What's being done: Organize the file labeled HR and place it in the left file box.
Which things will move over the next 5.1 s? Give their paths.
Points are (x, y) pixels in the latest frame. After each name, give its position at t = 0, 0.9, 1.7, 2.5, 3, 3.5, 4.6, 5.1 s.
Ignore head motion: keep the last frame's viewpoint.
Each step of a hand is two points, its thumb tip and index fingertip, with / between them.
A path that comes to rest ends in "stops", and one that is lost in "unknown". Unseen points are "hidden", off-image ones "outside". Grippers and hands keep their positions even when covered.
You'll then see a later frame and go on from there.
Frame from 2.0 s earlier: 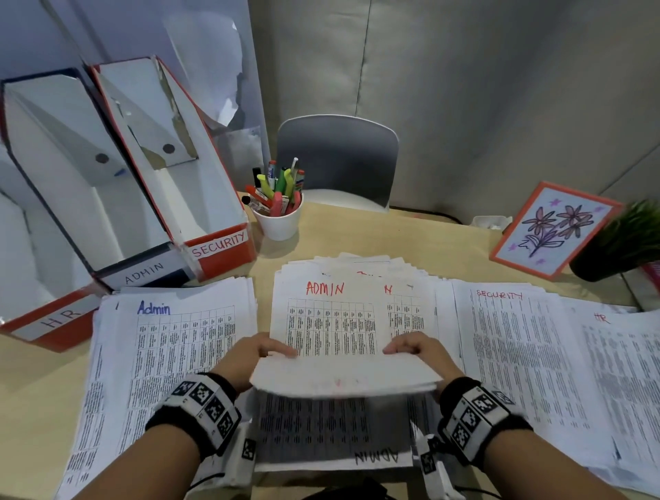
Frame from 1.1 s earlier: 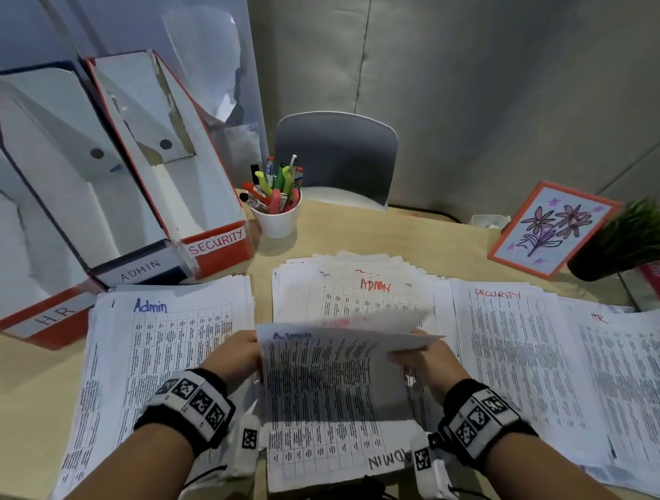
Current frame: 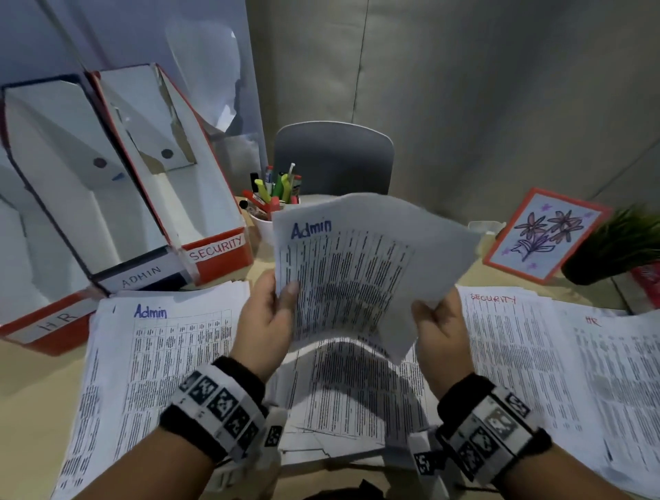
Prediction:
papers with blue Admin heading: (356, 278) (181, 353) (165, 380) stops
papers with red ADMIN heading: (356, 392) (356, 392) (356, 392) (364, 356) (400, 341) (368, 353) (356, 389) (352, 365)
left hand: (296, 279)/(302, 274) (145, 350)/(146, 326) (186, 326)/(186, 306) (300, 341)/(277, 324) (277, 330)/(261, 319) (276, 322)/(274, 315) (264, 351)/(285, 330) (286, 309)/(301, 341)
right hand: (414, 304)/(415, 275) (273, 339)/(284, 347) (313, 328)/(314, 317) (407, 333)/(425, 346) (455, 344)/(454, 346) (433, 348)/(420, 329) (389, 346)/(394, 355) (397, 346)/(393, 344)

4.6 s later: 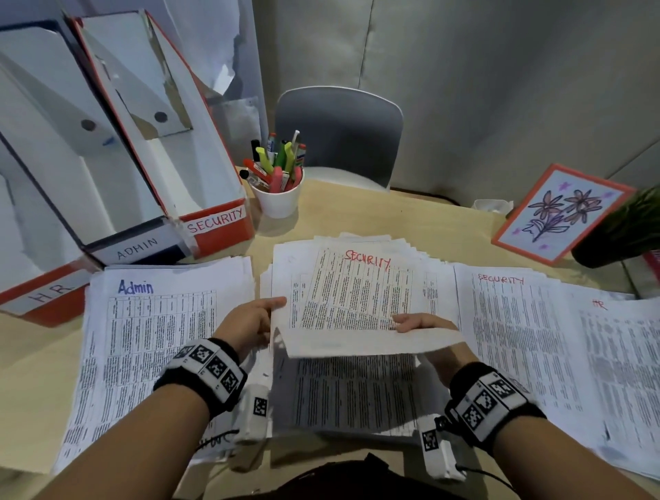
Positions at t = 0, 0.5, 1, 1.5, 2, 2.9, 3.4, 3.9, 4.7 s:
papers with red ADMIN heading: (361, 369) (357, 345) (357, 334) (223, 333) (199, 356) (171, 343) stops
papers with red SECURITY heading: (359, 291) (359, 291) (359, 291) (359, 291) (359, 291) (372, 376) (370, 366) (353, 347) (347, 363)
left hand: (266, 327)/(288, 306) (289, 286)/(304, 318) (306, 313)/(285, 311) (148, 334)/(151, 355) (116, 361)/(115, 384) (296, 315)/(264, 287) (274, 303)/(273, 309) (302, 313)/(289, 321) (281, 324)/(296, 310)
right hand: (395, 326)/(400, 335) (402, 325)/(398, 323) (404, 309)/(399, 327) (409, 313)/(424, 312) (396, 319)/(425, 313) (426, 341)/(428, 342) (419, 323)/(415, 321) (408, 319)/(397, 314) (398, 342)/(393, 337)

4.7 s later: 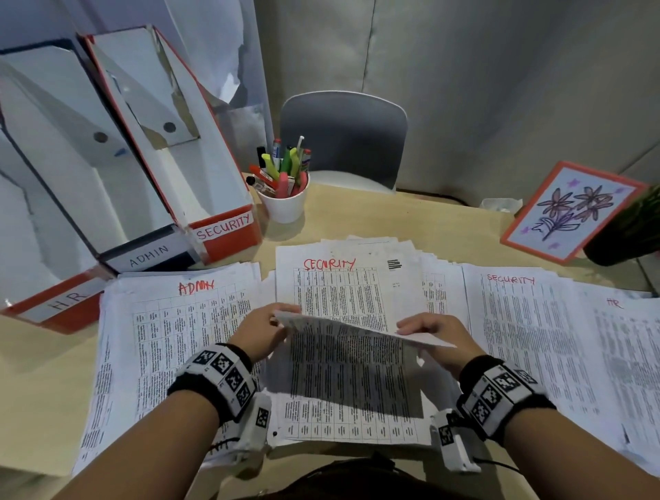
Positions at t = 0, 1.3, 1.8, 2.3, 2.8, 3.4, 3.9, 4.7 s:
papers with red SECURITY heading: (356, 366) (359, 376) (354, 351) (360, 235) (353, 258) (504, 339) (522, 348) (529, 345)
left hand: (289, 327)/(304, 314) (293, 333)/(302, 341) (316, 337)/(304, 336) (292, 259)/(294, 248) (298, 292)/(298, 306) (462, 341)/(449, 357) (494, 342)/(484, 353) (287, 330)/(271, 313)
right hand: (407, 344)/(401, 340) (400, 333)/(403, 318) (403, 321)/(416, 299) (423, 268)/(421, 259) (419, 299)/(406, 293) (589, 349)/(577, 340) (599, 363)/(586, 348) (425, 331)/(432, 330)

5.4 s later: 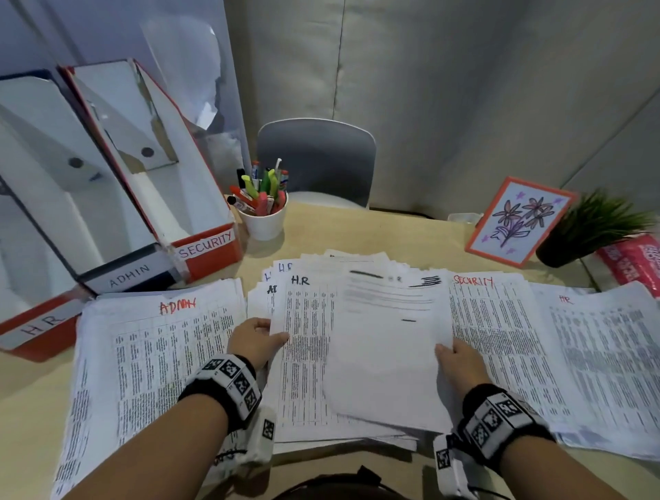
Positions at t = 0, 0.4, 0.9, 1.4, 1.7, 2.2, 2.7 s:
papers with black HR heading: (390, 348) (390, 338) (340, 351) (347, 383) (354, 383) (348, 391) (348, 383)
left hand: (288, 335)/(272, 326) (278, 319)/(272, 325) (296, 355)/(304, 343) (281, 344)/(294, 330) (290, 344)/(283, 331) (267, 348)/(281, 346) (291, 359)/(300, 354)
right hand: (437, 347)/(437, 351) (440, 343)/(431, 341) (389, 349)/(388, 336) (399, 359)/(396, 357) (410, 370)/(406, 364) (400, 367)/(403, 365) (398, 367)/(398, 346)

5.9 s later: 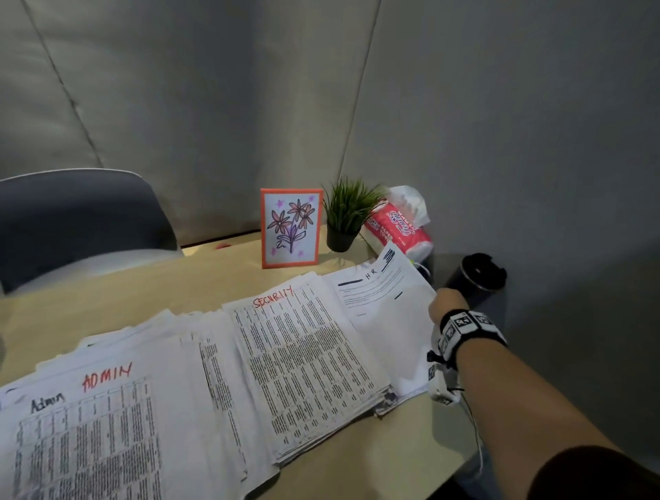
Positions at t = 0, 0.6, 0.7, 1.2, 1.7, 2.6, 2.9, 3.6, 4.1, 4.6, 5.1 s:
papers with black and red Admin ADMIN heading: (108, 438) (108, 438) (108, 438) (108, 438) (111, 475) outside outside outside outside outside outside

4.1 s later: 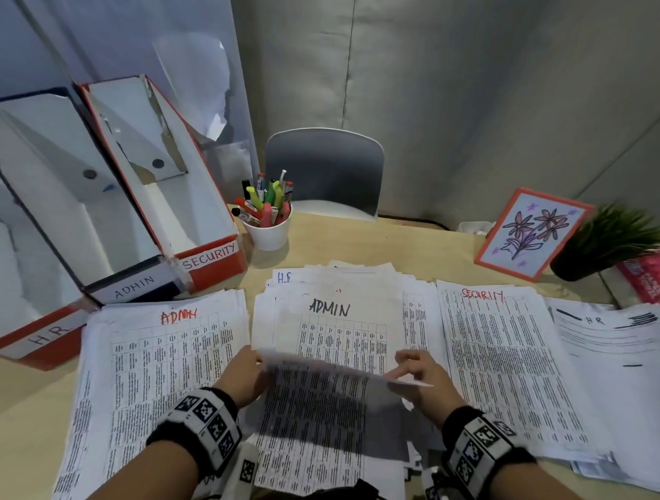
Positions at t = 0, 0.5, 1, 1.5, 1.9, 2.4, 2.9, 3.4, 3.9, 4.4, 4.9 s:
papers with black and red Admin ADMIN heading: (332, 412) (342, 423) (338, 428) (340, 401) (336, 400) (341, 394) (349, 316) (345, 326) (273, 328) (157, 397) (168, 397)
left hand: (297, 352)/(294, 376) (292, 358)/(286, 359) (296, 365)/(280, 374) (277, 362)/(271, 360) (296, 376)/(279, 361) (288, 389)/(294, 370) (299, 306)/(296, 304) (293, 329)/(294, 321) (204, 339)/(207, 324) (93, 399)/(96, 399) (107, 387)/(91, 368)
right hand: (388, 391)/(385, 383) (390, 398)/(391, 390) (392, 401)/(391, 391) (401, 373)/(398, 370) (396, 372)/(398, 371) (394, 380)/(394, 365) (404, 306)/(404, 300) (399, 336)/(395, 313) (343, 336)/(332, 335) (217, 380)/(228, 382) (245, 364)/(262, 362)

